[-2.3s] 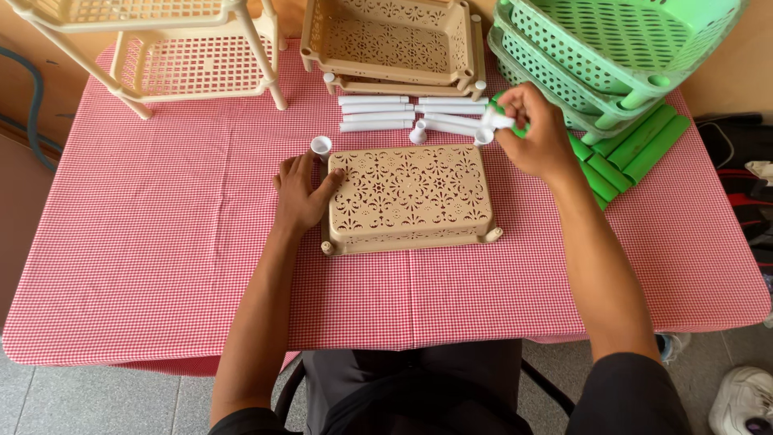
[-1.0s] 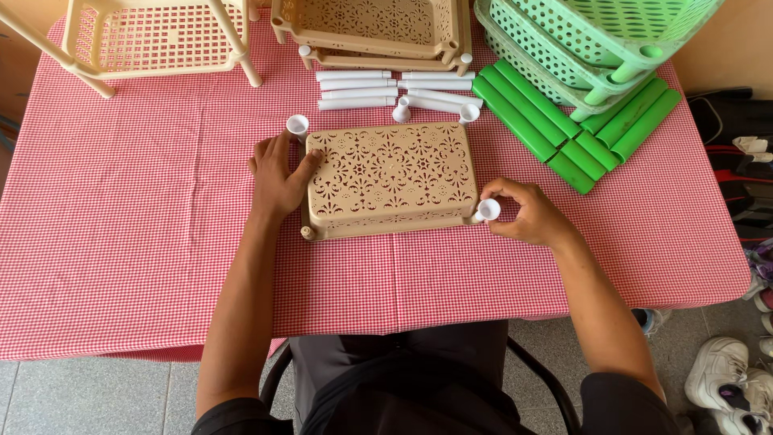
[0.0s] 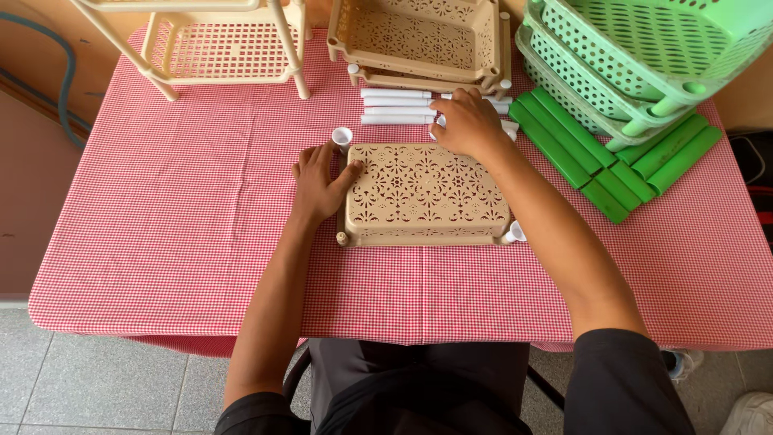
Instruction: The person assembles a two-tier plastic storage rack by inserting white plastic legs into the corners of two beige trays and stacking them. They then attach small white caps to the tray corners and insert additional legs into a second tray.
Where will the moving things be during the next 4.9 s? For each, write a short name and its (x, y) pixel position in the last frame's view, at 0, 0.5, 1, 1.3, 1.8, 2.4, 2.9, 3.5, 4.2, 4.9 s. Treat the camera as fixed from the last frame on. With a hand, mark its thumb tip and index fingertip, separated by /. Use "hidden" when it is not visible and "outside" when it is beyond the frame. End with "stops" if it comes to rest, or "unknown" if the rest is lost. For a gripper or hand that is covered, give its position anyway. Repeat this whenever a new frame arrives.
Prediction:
beige perforated plastic tray: (426, 192) (426, 192) (426, 192) (426, 192) (426, 192) (426, 192) (426, 192) (426, 192) (427, 190) (445, 161)
white flared plastic foot: (438, 126) (423, 121) (348, 226) (343, 230) (343, 230) (343, 235) (343, 235) (343, 235) (337, 237) hidden
left hand: (358, 166)/(342, 147) (359, 166)/(340, 144) (361, 165)/(342, 141) (361, 165)/(341, 142) (362, 165)/(341, 141) (348, 161)/(337, 167) (328, 167)/(311, 142) (328, 166)/(313, 155) (364, 171)/(352, 181) (315, 177)/(328, 132)
right hand: (433, 130)/(436, 108) (425, 131)/(430, 121) (348, 243)/(338, 224) (344, 245)/(333, 225) (344, 245)/(339, 228) (461, 171)/(462, 137) (522, 182)/(529, 157) (518, 183)/(523, 161) (507, 189)/(508, 180) (523, 193)/(554, 148)

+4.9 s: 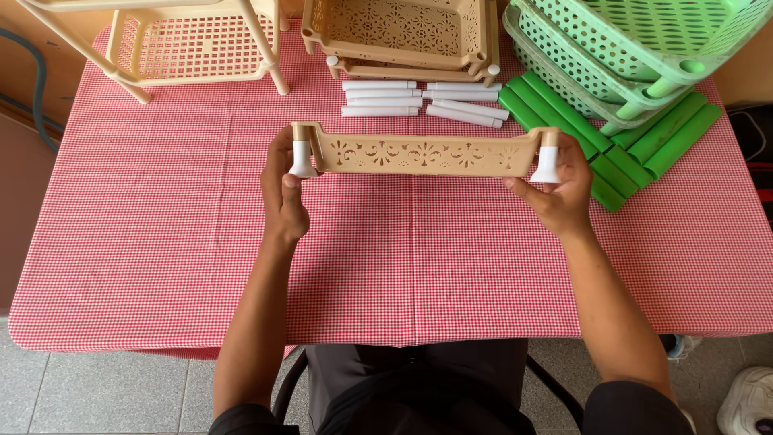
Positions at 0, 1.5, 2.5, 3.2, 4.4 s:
beige perforated plastic tray: (424, 153) (418, 167) (432, 149) (429, 167) (430, 188)
left hand: (287, 177)/(302, 129) (322, 167)/(325, 162) (328, 187)/(326, 158) (304, 168)/(329, 158) (335, 184)/(340, 184)
right hand: (508, 183)/(538, 134) (519, 173)/(513, 163) (541, 167)/(536, 148) (549, 174)/(541, 140) (467, 126)/(470, 120)

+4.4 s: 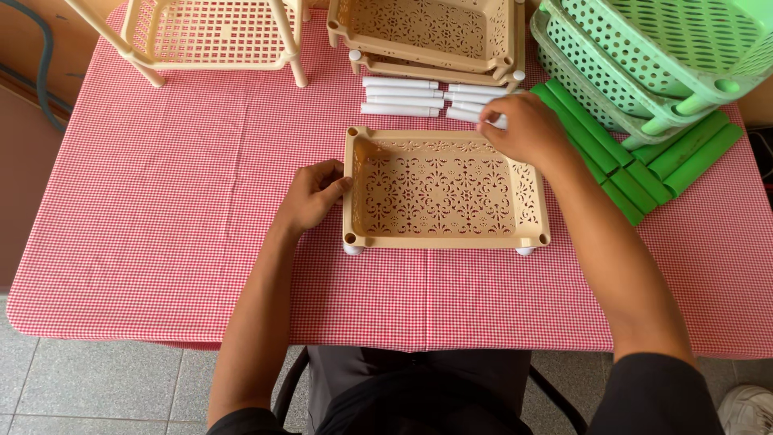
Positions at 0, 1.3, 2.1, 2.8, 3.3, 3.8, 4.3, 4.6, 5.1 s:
white plastic tube leg: (476, 118) (362, 95) (349, 104) (343, 100) (347, 103) stops
left hand: (348, 182)/(352, 182) (353, 180)/(354, 185) (351, 183)/(353, 158) (326, 104)/(353, 100) (361, 148)/(364, 130) (361, 149)/(354, 105) (366, 148)/(368, 125) stops
right hand: (483, 130)/(486, 123) (368, 84)/(372, 69) (351, 95)/(339, 62) (344, 74)/(338, 73) (353, 67)/(348, 95) (347, 78)/(360, 114) (351, 75)/(373, 129) (350, 74)/(373, 129) (345, 70)/(351, 90)

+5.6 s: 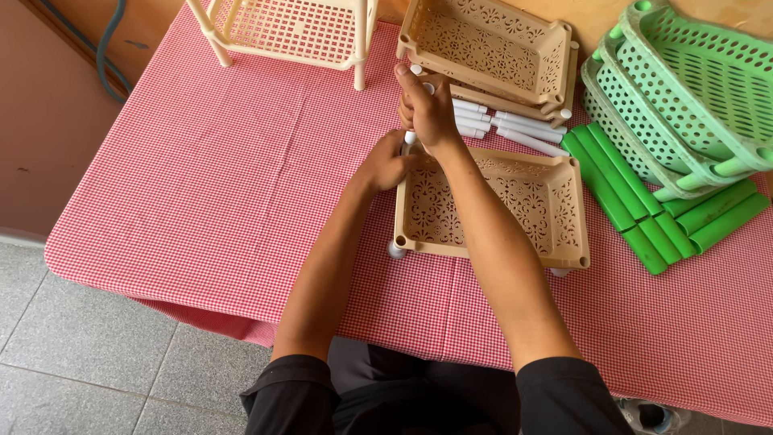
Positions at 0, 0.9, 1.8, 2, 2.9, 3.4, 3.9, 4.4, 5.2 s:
white plastic tube leg: hidden hidden hidden hidden hidden (451, 128) (457, 125) (614, 128) (626, 162)
left hand: (425, 162)/(425, 153) (420, 156)/(420, 145) (419, 155)/(420, 145) (423, 148)/(418, 133) (420, 165)/(422, 160) (422, 162)/(422, 156) (421, 165)/(426, 152) (424, 165)/(429, 151) (417, 167)/(421, 156)
right hand: (404, 69)/(422, 111) (413, 77)/(414, 113) (409, 83)/(414, 112) (415, 80)/(413, 112) (429, 70)/(414, 106) (443, 130)/(444, 117) (447, 128)/(453, 125) (621, 119)/(608, 119) (673, 126)/(639, 162)

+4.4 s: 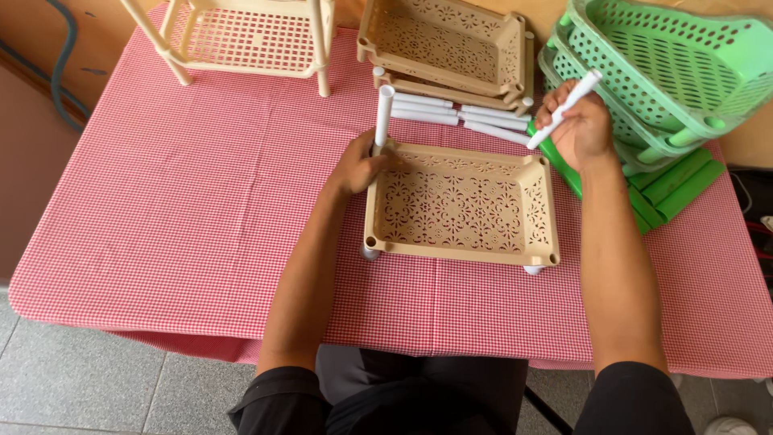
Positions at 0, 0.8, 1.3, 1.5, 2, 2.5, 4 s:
white plastic tube leg: (564, 109) (579, 139) (572, 142) (572, 142) (567, 147) (567, 145) (575, 137)
white plastic tube leg: (424, 117) (424, 117) (424, 117) (424, 117) (424, 117) (424, 117) (470, 108)
right hand: (569, 99)/(558, 101) (616, 102)/(590, 139) (574, 109)/(583, 146) (574, 107)/(581, 146) (573, 102)/(574, 141) (580, 103)/(572, 140) (475, 79)/(468, 67)

